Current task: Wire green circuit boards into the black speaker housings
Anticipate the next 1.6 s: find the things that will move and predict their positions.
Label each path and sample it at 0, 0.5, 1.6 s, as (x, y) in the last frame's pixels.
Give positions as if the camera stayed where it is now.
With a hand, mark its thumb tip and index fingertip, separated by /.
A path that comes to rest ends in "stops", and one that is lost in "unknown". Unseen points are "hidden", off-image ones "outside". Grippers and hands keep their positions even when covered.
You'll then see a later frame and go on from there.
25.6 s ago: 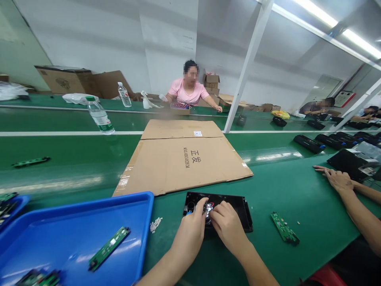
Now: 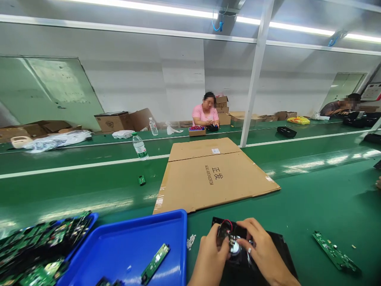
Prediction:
left hand: (230, 238)/(230, 235) (226, 236)/(221, 233) (228, 246)/(230, 241)
right hand: (243, 235)/(236, 231) (242, 247)/(239, 249) (244, 249)/(239, 258)

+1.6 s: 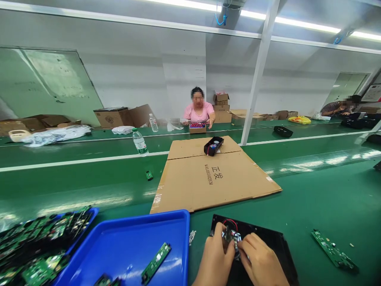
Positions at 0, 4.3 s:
black speaker housing: (237, 250) (314, 192)
green circuit board: (231, 237) (308, 183)
left hand: (228, 242)/(230, 237) (170, 206)/(165, 200)
right hand: (244, 246)/(239, 255) (252, 196)/(250, 185)

